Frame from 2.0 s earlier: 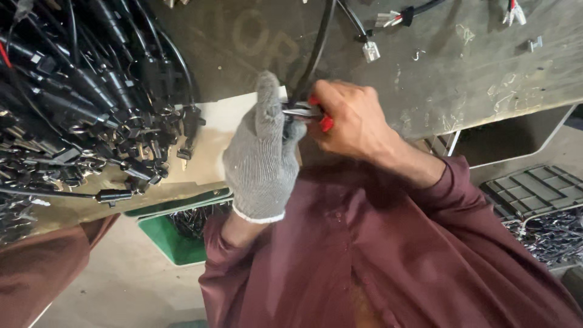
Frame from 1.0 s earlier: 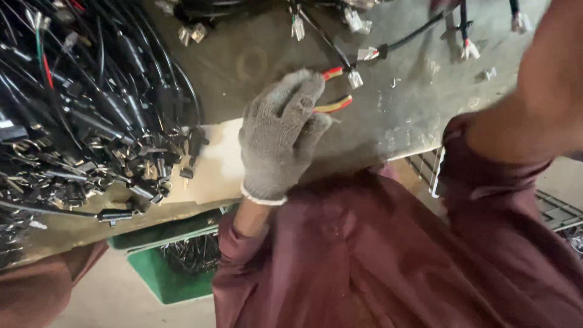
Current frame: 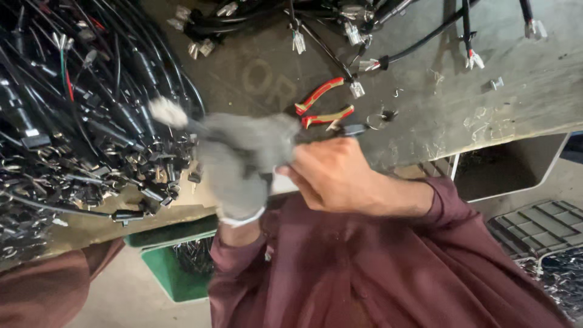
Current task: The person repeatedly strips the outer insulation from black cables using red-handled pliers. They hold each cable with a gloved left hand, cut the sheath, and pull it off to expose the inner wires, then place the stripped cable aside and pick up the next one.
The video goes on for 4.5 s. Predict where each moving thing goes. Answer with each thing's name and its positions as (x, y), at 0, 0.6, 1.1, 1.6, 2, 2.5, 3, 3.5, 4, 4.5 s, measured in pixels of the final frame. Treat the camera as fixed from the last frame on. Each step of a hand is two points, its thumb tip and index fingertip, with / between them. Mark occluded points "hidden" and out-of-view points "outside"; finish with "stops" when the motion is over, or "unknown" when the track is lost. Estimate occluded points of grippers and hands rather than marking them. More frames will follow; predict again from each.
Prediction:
red and yellow needle-nose pliers: (314, 109) (314, 109) (314, 109) (314, 109) (314, 109) (314, 109) (314, 109) (314, 109) (303, 116) (340, 102)
black cable with key switch: (260, 148) (382, 185) (215, 112) (193, 152) (195, 141) (194, 124) (208, 99) (208, 138) (227, 71) (271, 83)
left hand: (215, 161)/(252, 149) (358, 195)/(364, 185) (270, 134)/(268, 117) (299, 142)/(283, 129) (299, 141)/(284, 122) (293, 142)/(279, 121) (305, 150)/(304, 127) (303, 171)/(304, 161) (262, 135)/(272, 113) (261, 152)/(284, 132)
right hand: (297, 168)/(305, 158) (510, 105)/(459, 139) (301, 147)/(291, 122) (310, 140)/(298, 114) (303, 143)/(298, 113) (298, 145)/(295, 120) (309, 143)/(315, 151) (307, 175)/(296, 173) (296, 144)/(306, 95) (327, 129)/(328, 102)

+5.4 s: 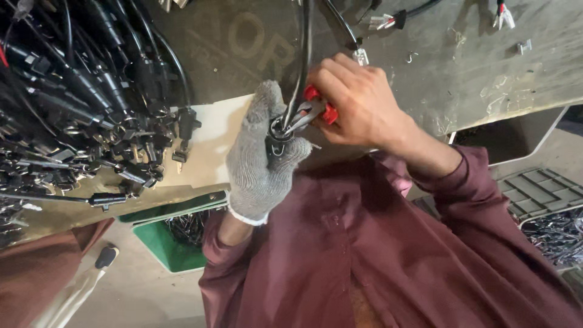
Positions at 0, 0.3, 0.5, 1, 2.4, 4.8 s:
red and yellow needle-nose pliers: (315, 108) (318, 109) (327, 115) (322, 121) (331, 120) (319, 81)
black cable with key switch: (305, 41) (305, 45) (322, 45) (326, 46) (397, 75) hidden
left hand: (308, 142)/(262, 91) (313, 139)/(262, 98) (310, 133)/(267, 104) (301, 131)/(271, 93) (311, 170)/(290, 103) (297, 63)/(270, 20)
right hand: (317, 115)/(317, 83) (321, 117)/(324, 90) (328, 112)/(341, 99) (311, 130)/(329, 107) (318, 121)/(334, 105) unknown

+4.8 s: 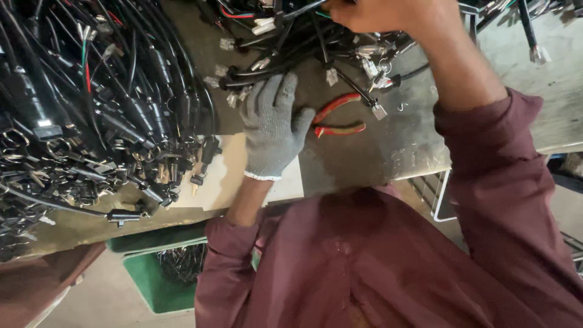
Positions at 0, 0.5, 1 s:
left hand: (308, 110)/(290, 76) (277, 80)/(270, 34) (349, 121)/(320, 89)

